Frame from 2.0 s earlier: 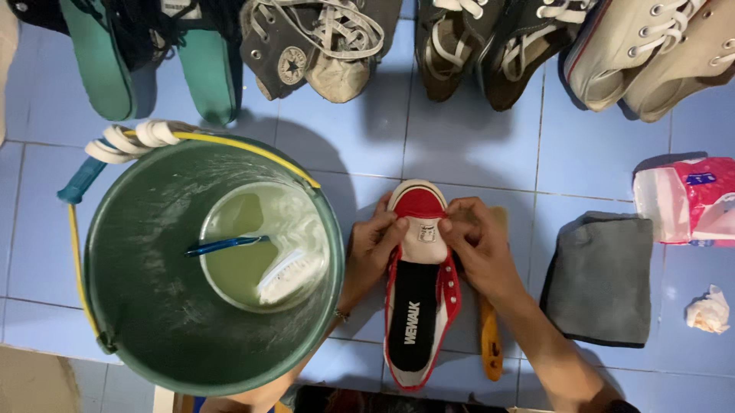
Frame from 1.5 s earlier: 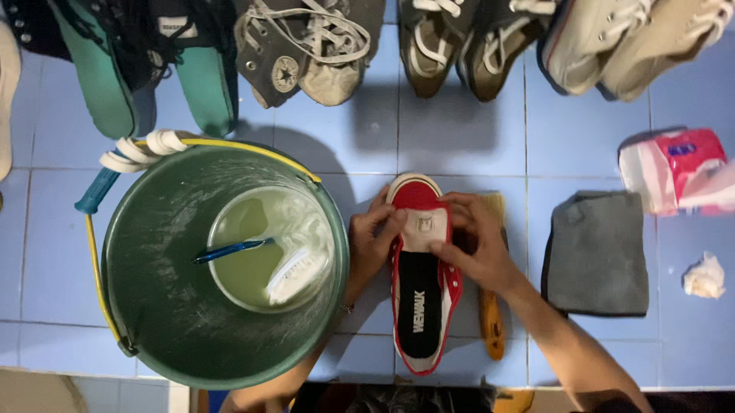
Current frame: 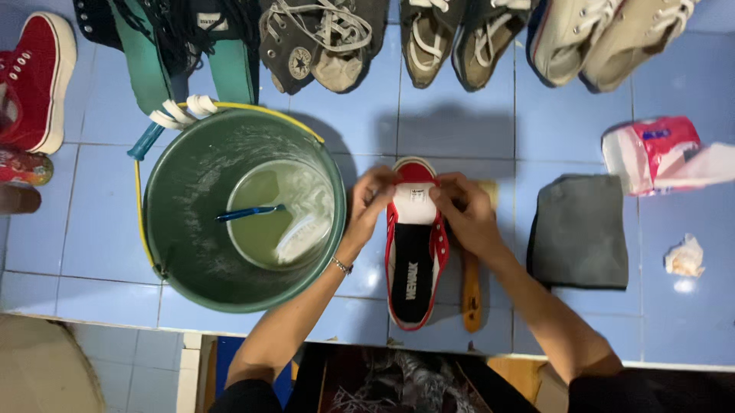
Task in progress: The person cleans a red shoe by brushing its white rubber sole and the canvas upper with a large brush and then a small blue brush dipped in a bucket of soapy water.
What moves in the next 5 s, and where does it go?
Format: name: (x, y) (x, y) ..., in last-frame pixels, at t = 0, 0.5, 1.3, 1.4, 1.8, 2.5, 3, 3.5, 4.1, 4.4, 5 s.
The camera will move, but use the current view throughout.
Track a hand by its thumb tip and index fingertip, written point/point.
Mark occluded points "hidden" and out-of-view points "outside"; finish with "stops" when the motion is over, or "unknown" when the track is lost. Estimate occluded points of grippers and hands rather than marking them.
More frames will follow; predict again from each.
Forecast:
red canvas shoe: (415, 243) (413, 246) (415, 243) (415, 244) (416, 243) (400, 223) (428, 236) (400, 244) (463, 163) (451, 125) (446, 134)
large paintbrush with yellow handle: (471, 262) (471, 245) (568, 214) (590, 216) (587, 215) (595, 217) (591, 216) (584, 219) stops
left hand: (394, 189)/(396, 183) (369, 234)/(366, 192) (397, 281)/(385, 236) (398, 281)/(387, 235) (410, 283)/(383, 229) (369, 239)/(376, 224) (382, 248)/(385, 222) (369, 269)/(366, 243) (383, 154)/(387, 136) (382, 119)/(385, 105) (400, 197)/(376, 158)
right hand: (434, 194)/(433, 186) (469, 262)/(486, 245) (551, 252)/(569, 235) (573, 249)/(591, 232) (570, 249)/(592, 230) (563, 259)/(606, 234) (565, 264)/(600, 249) (444, 314)/(466, 264) (534, 154)/(527, 153) (508, 109)/(526, 106) (571, 202)/(572, 194)

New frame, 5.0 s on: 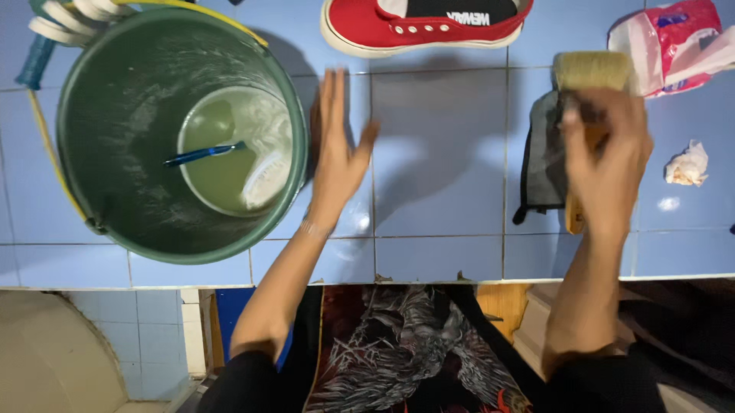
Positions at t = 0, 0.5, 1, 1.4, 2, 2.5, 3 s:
red canvas shoe: (425, 23) (425, 23) (425, 23) (425, 23) (427, 36) (420, 141) (410, 173)
left hand: (374, 125)/(342, 77) (362, 209)/(356, 176) (364, 219)/(349, 165) (360, 136)/(335, 99) (339, 47)/(313, 32) (390, 71)/(386, 41) (384, 109)/(386, 81)
right hand: (574, 113)/(574, 103) (392, 249)/(400, 213) (459, 201)/(470, 182) (524, 103)/(533, 91) (516, 44)/(518, 11) (440, 236)/(454, 202) (427, 249)/(436, 229)

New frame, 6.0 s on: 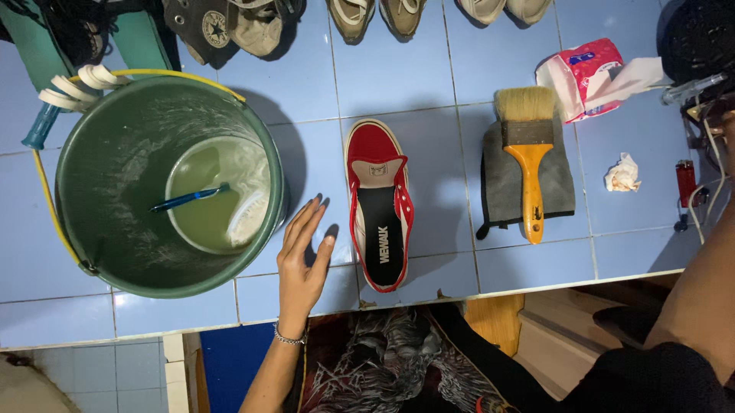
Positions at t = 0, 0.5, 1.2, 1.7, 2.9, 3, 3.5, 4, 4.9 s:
blue toothbrush: (191, 197) (191, 197) (191, 197) hidden (230, 197) (214, 197) (232, 166) (423, 156) (434, 192)
left hand: (333, 241)/(326, 212) (302, 261)/(312, 267) (150, 306)/(164, 269) (154, 308)/(177, 270) (144, 311)/(173, 274) (147, 309)/(175, 275) (342, 307)/(336, 294) (401, 184)/(363, 126) (342, 158)/(344, 167)

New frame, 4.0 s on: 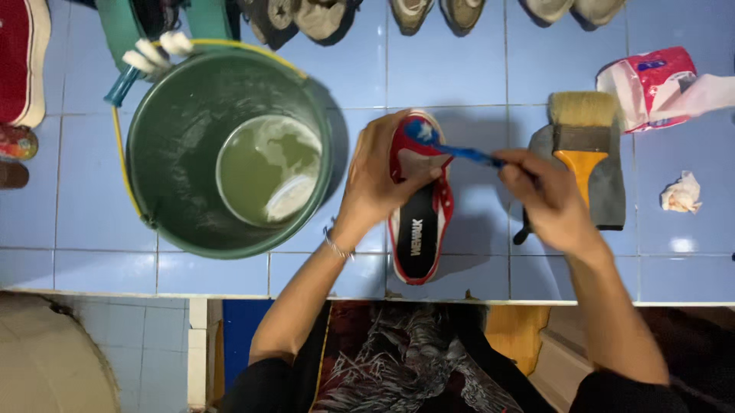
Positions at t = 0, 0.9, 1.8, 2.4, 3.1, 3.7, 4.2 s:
red canvas shoe: (419, 197) (401, 206) (422, 205) (398, 205) (389, 205) (407, 208) (402, 207)
blue toothbrush: (465, 153) (472, 191) (487, 195) (436, 200) (427, 208) (418, 234) (432, 222)
left hand: (442, 177)/(411, 116) (383, 147)/(383, 156) (424, 221)/(421, 226) (370, 218)/(375, 226) (357, 213)/(366, 228) (378, 214)/(382, 231) (364, 212)/(381, 226)
right hand: (506, 176)/(493, 166) (494, 212)/(472, 205) (497, 218)/(487, 216) (456, 227)/(463, 222) (457, 244)/(456, 233) (442, 260)/(445, 256) (455, 252)/(458, 253)

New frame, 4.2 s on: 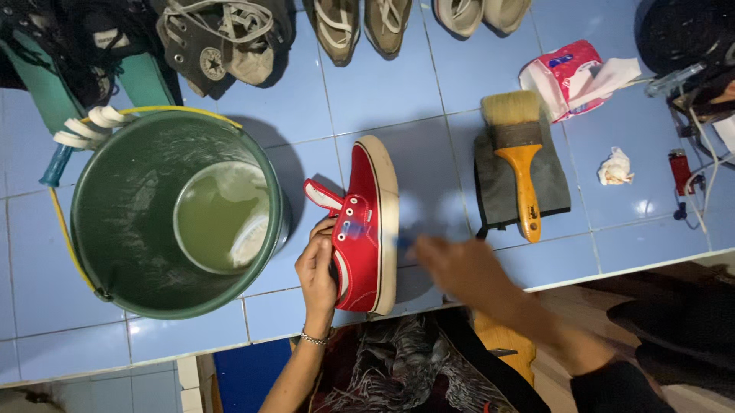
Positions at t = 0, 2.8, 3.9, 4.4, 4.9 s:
red canvas shoe: (365, 227) (375, 226) (382, 224) (367, 226) (366, 224)
blue toothbrush: (393, 237) (381, 253) (416, 245) (388, 251) (390, 228)
left hand: (324, 241)/(345, 251) (371, 254)/(367, 280) (367, 266)/(381, 261) (367, 277)/(370, 276) (371, 277)/(365, 252)

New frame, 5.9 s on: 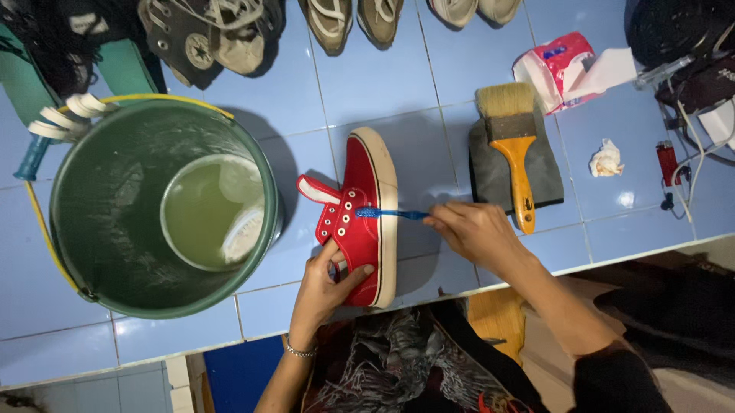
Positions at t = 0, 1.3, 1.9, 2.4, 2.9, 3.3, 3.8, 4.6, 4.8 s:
blue toothbrush: (402, 215) (381, 237) (397, 227) (398, 223) (395, 220) (398, 195) (392, 185) (386, 186) (388, 173)
right hand: (432, 234)/(433, 238) (411, 238)/(422, 241) (420, 236)/(429, 235) (418, 222)/(431, 215) (400, 214)/(427, 191) (394, 204)/(431, 186) (405, 164)/(429, 163) (397, 162)/(410, 148) (399, 165)/(413, 146)

